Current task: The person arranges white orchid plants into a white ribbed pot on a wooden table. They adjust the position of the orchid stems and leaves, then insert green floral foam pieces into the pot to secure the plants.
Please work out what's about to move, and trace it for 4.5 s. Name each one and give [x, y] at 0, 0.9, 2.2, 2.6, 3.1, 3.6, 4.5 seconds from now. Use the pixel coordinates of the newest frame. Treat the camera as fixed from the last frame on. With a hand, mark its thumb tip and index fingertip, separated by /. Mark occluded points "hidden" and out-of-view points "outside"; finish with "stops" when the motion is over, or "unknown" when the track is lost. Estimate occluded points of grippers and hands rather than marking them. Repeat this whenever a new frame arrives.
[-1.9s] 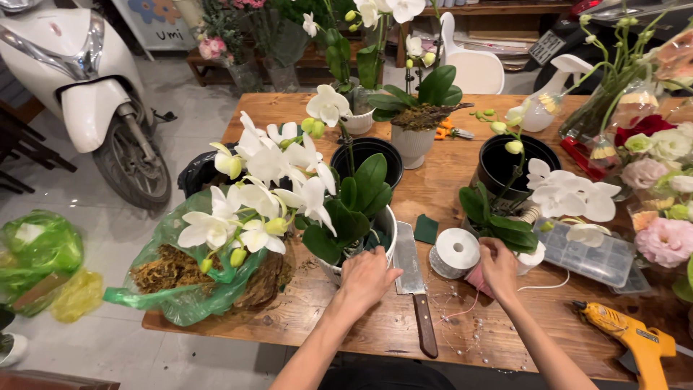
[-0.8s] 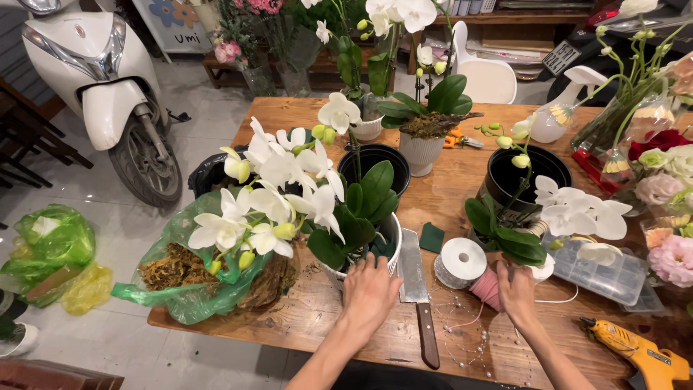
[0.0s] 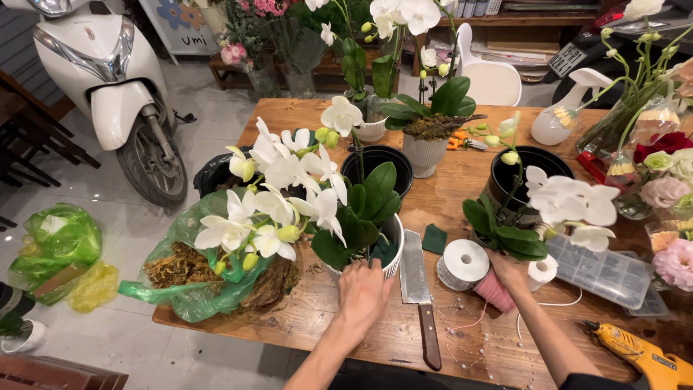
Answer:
white orchid plant with tall arching stem: [520, 217] [522, 205] [485, 200] [449, 199] [428, 194] [425, 206] [415, 206]
left hand: [395, 284]/[379, 276] [371, 273]/[377, 234] [407, 243]/[409, 244] [373, 268]/[375, 257] [364, 268]/[366, 258] [369, 267]/[372, 265] [310, 279]/[317, 277]
right hand: [479, 246]/[504, 233] [478, 237]/[497, 227] [404, 237]/[447, 228] [368, 240]/[400, 227] [355, 251]/[383, 223] [368, 257]/[384, 237] [375, 259]/[377, 242]

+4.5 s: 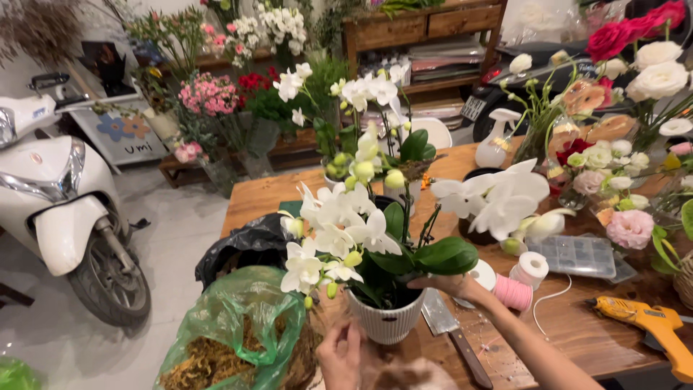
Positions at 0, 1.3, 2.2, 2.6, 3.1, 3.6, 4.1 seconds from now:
white orchid plant with tall arching stem: [439, 227] [429, 221] [438, 229] [439, 226] [426, 214] [424, 203] [419, 207]
white orchid plant with dense blooms: [349, 238] [349, 236] [369, 237] [369, 234] [353, 218] stops
left hand: [357, 327]/[362, 325] [377, 301]/[360, 283] [343, 266]/[332, 251] [349, 267]/[334, 247] [342, 221]/[338, 208] [332, 239]/[327, 231] [346, 266]/[348, 260]
right hand: [412, 288]/[408, 274] [408, 296]/[396, 258] [402, 290]/[406, 258] [402, 288]/[413, 258] [391, 272]/[393, 251] [387, 268]/[396, 240] [390, 263]/[403, 237]

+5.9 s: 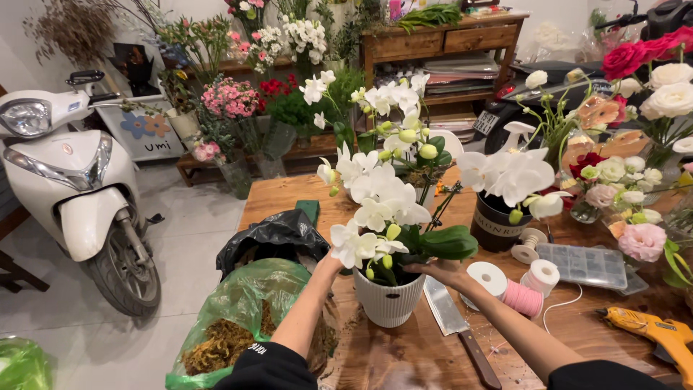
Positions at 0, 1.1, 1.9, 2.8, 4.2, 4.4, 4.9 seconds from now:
left hand: [346, 235]/[368, 211] [388, 287]/[375, 256] [381, 289]/[364, 262] [376, 287]/[362, 263] [376, 279]/[368, 270] [374, 277]/[367, 266] [371, 275]/[365, 263]
right hand: [395, 268]/[405, 242] [399, 272]/[407, 253] [399, 276]/[413, 250] [425, 265]/[402, 266] [409, 283]/[408, 263] [413, 281]/[411, 265] [413, 281]/[414, 270]

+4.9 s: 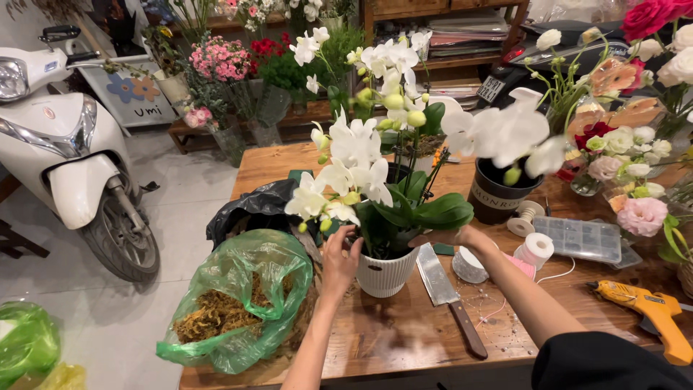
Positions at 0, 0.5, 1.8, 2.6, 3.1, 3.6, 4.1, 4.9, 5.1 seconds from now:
white orchid plant with tall arching stem: [433, 186] [430, 169] stops
white orchid plant with dense blooms: [353, 182] [359, 180] [359, 180] [352, 166] [353, 169] [354, 170] [356, 170] [352, 161] [353, 161]
left hand: [363, 241]/[357, 229] [376, 268]/[344, 238] [376, 227]/[350, 207] [368, 212]/[350, 216] [353, 226]/[353, 235] [354, 236]/[357, 245] [362, 242]/[366, 253] [370, 241]/[376, 243] [355, 245]/[357, 257]
right hand: [405, 247]/[407, 236] [407, 253]/[425, 233] [395, 225]/[390, 209] [383, 216]/[381, 196] [375, 221]/[376, 216] [388, 214]/[390, 209] [386, 217]/[391, 204] [359, 202]/[361, 200] [357, 203]/[358, 199]

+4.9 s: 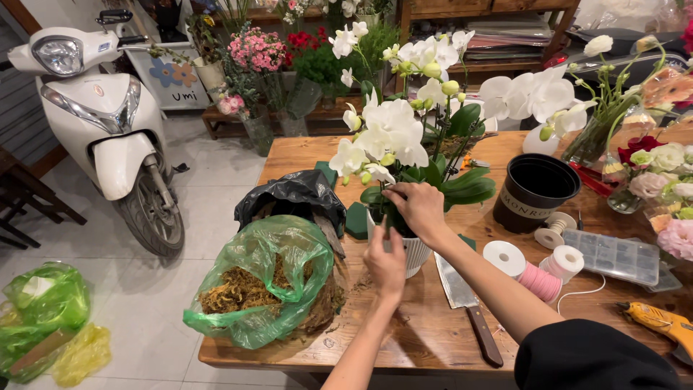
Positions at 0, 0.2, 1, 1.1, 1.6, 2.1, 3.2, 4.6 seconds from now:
white orchid plant with tall arching stem: [457, 160] [457, 160] [457, 160] [457, 160] [457, 160] [457, 160] [461, 173] [454, 179]
left hand: [395, 234]/[401, 236] [380, 237]/[381, 248] [374, 238]/[375, 252] [374, 237]/[375, 252] [372, 231]/[373, 239] [386, 228]/[372, 223] [379, 230]/[365, 224] [372, 212]/[365, 203]
right hand: [387, 195]/[389, 193] [385, 195]/[386, 192] [391, 213]/[383, 208] [389, 212]/[379, 208] [412, 218]/[399, 209] [445, 234]/[451, 226] [412, 223]/[423, 197] [412, 232]/[427, 207]

